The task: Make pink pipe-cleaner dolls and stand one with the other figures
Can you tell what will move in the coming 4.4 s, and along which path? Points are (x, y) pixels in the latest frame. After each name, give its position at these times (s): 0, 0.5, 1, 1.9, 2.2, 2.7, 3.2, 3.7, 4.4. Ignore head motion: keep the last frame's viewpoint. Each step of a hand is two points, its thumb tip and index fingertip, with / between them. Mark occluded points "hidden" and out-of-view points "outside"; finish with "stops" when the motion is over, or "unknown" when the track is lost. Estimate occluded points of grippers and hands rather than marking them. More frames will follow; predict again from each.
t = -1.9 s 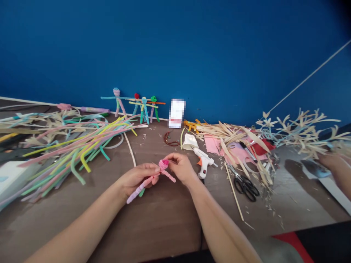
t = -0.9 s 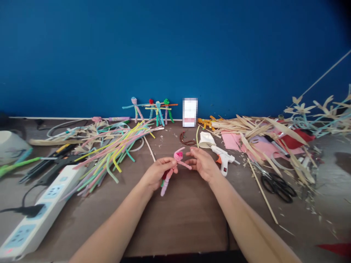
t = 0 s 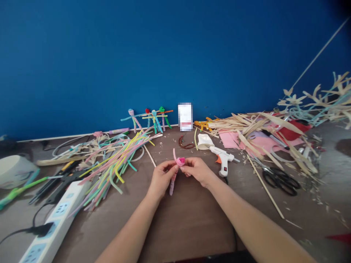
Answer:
pink pipe-cleaner doll with red and lilac legs: (177, 169) (182, 156) (177, 157) (175, 166) (175, 167) (174, 167) (175, 170) (178, 173) (174, 170)
left hand: (179, 166)/(179, 162) (186, 163)/(187, 161) (181, 159)/(180, 162) (177, 167)/(177, 170) (178, 169)/(177, 170) (179, 171)/(178, 174) (179, 174)/(178, 175) (182, 179)/(182, 179) (176, 173)/(175, 175)
right hand: (180, 168)/(178, 167) (187, 156)/(185, 155) (182, 160)/(181, 164) (182, 164)/(182, 165) (182, 168)/(181, 169) (180, 171)/(181, 174) (181, 168)/(181, 172) (183, 172)/(183, 175) (180, 170)/(180, 170)

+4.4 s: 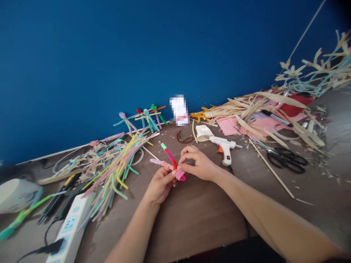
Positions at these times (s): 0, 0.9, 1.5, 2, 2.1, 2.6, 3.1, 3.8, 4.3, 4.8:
pink pipe-cleaner doll with red and lilac legs: (174, 168) (173, 168) (172, 168) (178, 173) (179, 174) (174, 171) (171, 169) (178, 176) (171, 169) (176, 172)
left hand: (177, 171)/(176, 172) (178, 168)/(175, 169) (177, 171)/(176, 172) (183, 177)/(181, 177) (184, 179)/(183, 179) (179, 172)/(176, 174) (177, 170)/(175, 171) (183, 179)/(180, 181) (177, 169)/(176, 172) (181, 175)/(180, 178)
right hand: (180, 167)/(180, 167) (184, 167)/(180, 171) (181, 169)/(181, 171) (183, 169)/(181, 170) (184, 170)/(183, 171) (181, 169)/(183, 172) (185, 171)/(182, 175) (182, 171)/(185, 172) (182, 171)/(181, 174) (181, 166)/(182, 168)

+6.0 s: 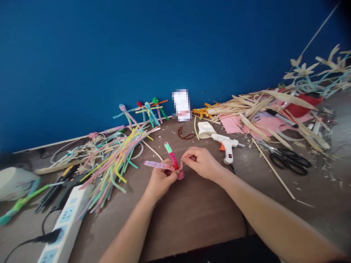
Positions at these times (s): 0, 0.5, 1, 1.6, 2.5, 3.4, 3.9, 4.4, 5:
pink pipe-cleaner doll with red and lilac legs: (175, 168) (171, 164) (175, 168) (170, 163) (171, 164) (171, 164) (176, 164) (177, 165) (170, 167)
left hand: (181, 170)/(179, 172) (177, 165)/(175, 164) (182, 170)/(179, 172) (176, 163)/(175, 165) (177, 164)/(176, 165) (177, 165)/(175, 169) (177, 166)/(177, 167) (175, 163)/(177, 166) (177, 165)/(179, 162)
right hand: (183, 159)/(182, 165) (182, 163)/(186, 170) (184, 160)/(182, 165) (182, 165)/(186, 172) (184, 163)/(186, 169) (184, 161)/(180, 152) (182, 162)/(181, 161) (181, 161)/(184, 162) (182, 160)/(182, 159)

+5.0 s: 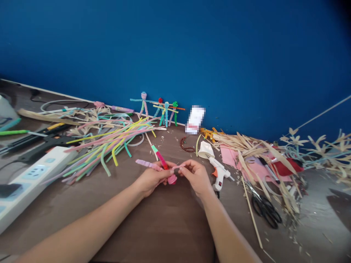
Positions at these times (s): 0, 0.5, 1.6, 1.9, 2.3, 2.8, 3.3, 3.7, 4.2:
left hand: (176, 171)/(176, 168) (176, 173)/(177, 177) (174, 168)/(175, 169) (176, 176)/(177, 179) (177, 173)/(177, 177) (174, 170)/(176, 169) (174, 177)/(178, 177) (177, 173)/(178, 174) (176, 169)/(178, 168)
right hand: (180, 168)/(180, 167) (180, 172)/(176, 174) (178, 172)/(177, 174) (180, 170)/(179, 174) (180, 169)/(182, 175) (178, 174)/(176, 177) (181, 171)/(180, 175) (181, 169)/(183, 176) (178, 172)/(178, 171)

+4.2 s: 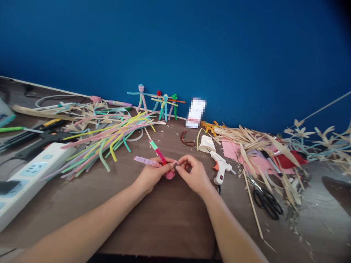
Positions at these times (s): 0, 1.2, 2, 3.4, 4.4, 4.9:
pink pipe-cleaner doll with red and lilac legs: (165, 165) (164, 165) (172, 173) (169, 176) (171, 182) (172, 179)
left hand: (176, 164)/(178, 163) (176, 163)/(176, 165) (172, 162)/(176, 150) (173, 166)/(172, 169) (176, 177)/(175, 179) (175, 169)/(174, 172)
right hand: (178, 167)/(178, 166) (178, 168)/(178, 166) (182, 165)/(179, 168) (179, 168)/(179, 165) (181, 173)/(181, 176) (181, 166)/(180, 169)

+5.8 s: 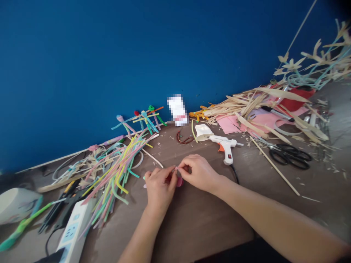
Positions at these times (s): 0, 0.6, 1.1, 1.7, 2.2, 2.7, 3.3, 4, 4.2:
pink pipe-cleaner doll with red and lilac legs: (178, 181) (173, 187) (176, 187) (178, 186) (177, 185) (146, 178) (175, 190) stops
left hand: (176, 172)/(177, 170) (175, 173)/(176, 173) (176, 173)/(179, 174) (176, 174)/(178, 178) (176, 176)/(175, 182) (178, 179)/(178, 185) (177, 174)/(178, 178) (179, 178)/(179, 182) (178, 178)/(178, 183)
right hand: (181, 169)/(181, 173) (181, 169)/(178, 171) (178, 171)/(178, 172) (178, 171)/(178, 173) (181, 173)/(181, 175) (186, 175)/(186, 177) (181, 168)/(177, 168) (181, 176)/(180, 177) (181, 176)/(181, 177)

